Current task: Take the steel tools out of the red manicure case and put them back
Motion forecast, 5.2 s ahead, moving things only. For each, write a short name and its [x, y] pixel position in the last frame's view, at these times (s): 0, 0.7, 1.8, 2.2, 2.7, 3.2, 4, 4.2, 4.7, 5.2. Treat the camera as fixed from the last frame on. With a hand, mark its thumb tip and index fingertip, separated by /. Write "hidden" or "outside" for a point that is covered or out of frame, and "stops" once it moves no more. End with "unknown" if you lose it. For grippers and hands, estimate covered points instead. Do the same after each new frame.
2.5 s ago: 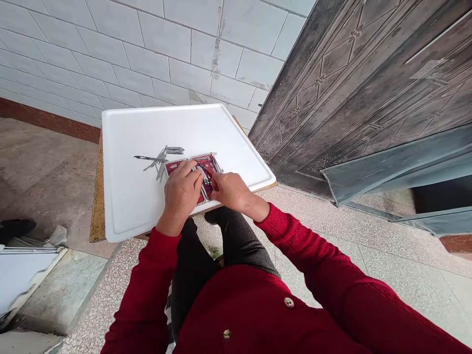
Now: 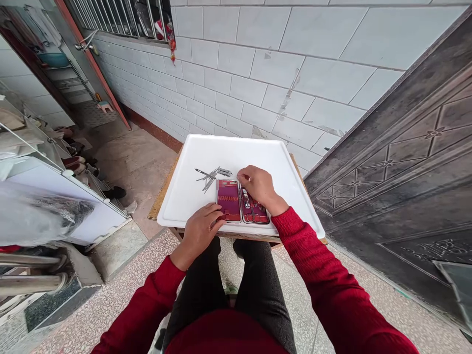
right hand: [242, 177]/[238, 180] [226, 181]/[222, 185] [212, 182]/[211, 184] [209, 179]/[205, 182] [205, 167]/[202, 170] [213, 171]/[218, 173] [209, 178]/[209, 183] [215, 170]/[214, 176] [215, 171]/[214, 174] [215, 168]/[212, 169]

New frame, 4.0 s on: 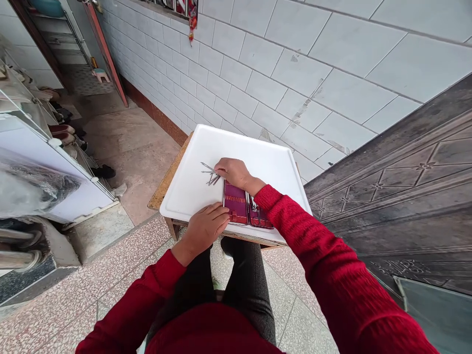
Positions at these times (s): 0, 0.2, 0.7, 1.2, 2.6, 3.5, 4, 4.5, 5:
slim steel manicure stick: hidden hidden hidden hidden hidden [233, 176] [228, 182] [227, 185] [227, 191]
right hand: [217, 172]/[216, 178] [223, 165]/[221, 171] [223, 166]/[221, 169] [223, 164]/[219, 164] [224, 160]/[219, 162] [231, 182]/[230, 174] [234, 179]/[225, 178] [232, 182]/[225, 183] [230, 184]/[225, 186]

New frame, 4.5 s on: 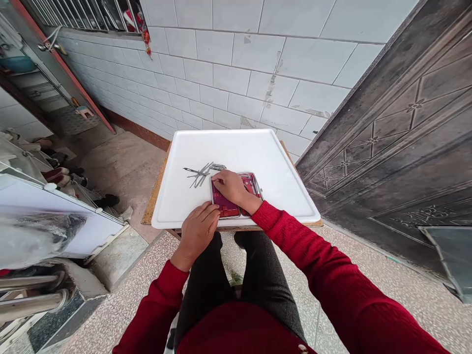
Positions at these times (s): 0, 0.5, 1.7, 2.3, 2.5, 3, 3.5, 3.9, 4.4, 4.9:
thin steel manicure pick: hidden hidden hidden hidden hidden hidden [209, 165] [213, 162] [220, 165] [219, 181]
right hand: [217, 181]/[212, 183] [215, 182]/[212, 186] [213, 167]/[211, 171] [212, 165]/[211, 169] [211, 165]/[210, 170] [213, 162]/[209, 165] [216, 169]/[215, 169] [216, 165]/[215, 164] [216, 162]/[221, 166] [212, 172]/[215, 164]

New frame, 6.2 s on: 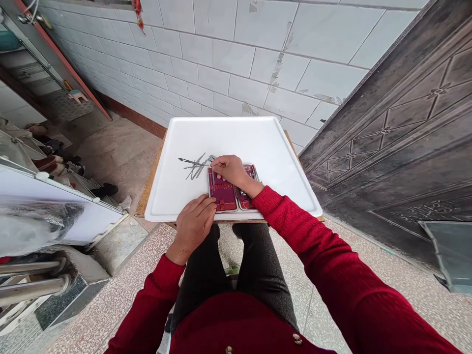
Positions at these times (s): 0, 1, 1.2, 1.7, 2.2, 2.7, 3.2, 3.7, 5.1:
flat steel manicure tool: hidden hidden hidden hidden hidden hidden [201, 159] [213, 162] [212, 163]
left hand: [213, 210]/[220, 205] [212, 211]/[220, 205] [212, 210]/[219, 205] [212, 211]/[218, 207] [212, 212]/[217, 208] [211, 211]/[217, 208] [211, 210]/[218, 207] [206, 201]/[212, 198] [213, 207]/[216, 203]
right hand: [210, 167]/[211, 170] [214, 172]/[212, 178] [214, 173]/[211, 178] [213, 167]/[210, 172] [205, 159]/[202, 161] [206, 156]/[205, 159] [206, 162]/[205, 161] [206, 156]/[214, 158] [211, 167]/[211, 170]

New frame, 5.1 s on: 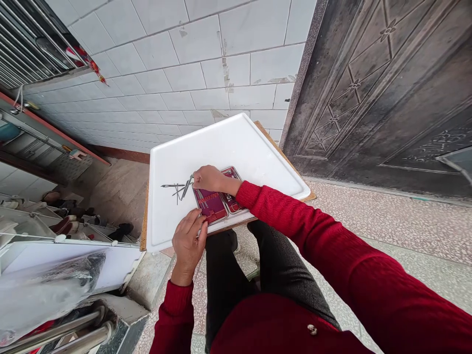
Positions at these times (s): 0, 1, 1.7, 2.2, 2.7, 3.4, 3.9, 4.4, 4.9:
flat steel manicure tool: [195, 181] [195, 181] [194, 190] [197, 188] [198, 191] [202, 196] [202, 195] [203, 199] [203, 199]

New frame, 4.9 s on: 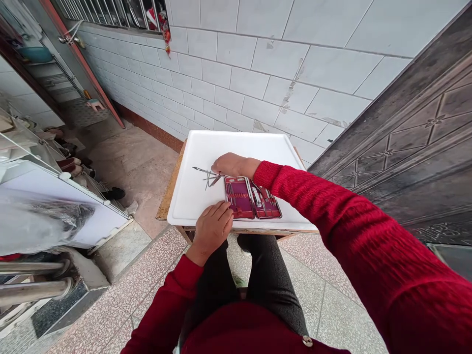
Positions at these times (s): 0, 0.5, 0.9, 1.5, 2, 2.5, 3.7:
right hand: [224, 172]/[221, 176] [225, 172]/[221, 174] [227, 174]/[224, 175] [225, 172]/[225, 176] [225, 175]/[223, 179] [222, 177]/[221, 177] [231, 177]/[232, 173]

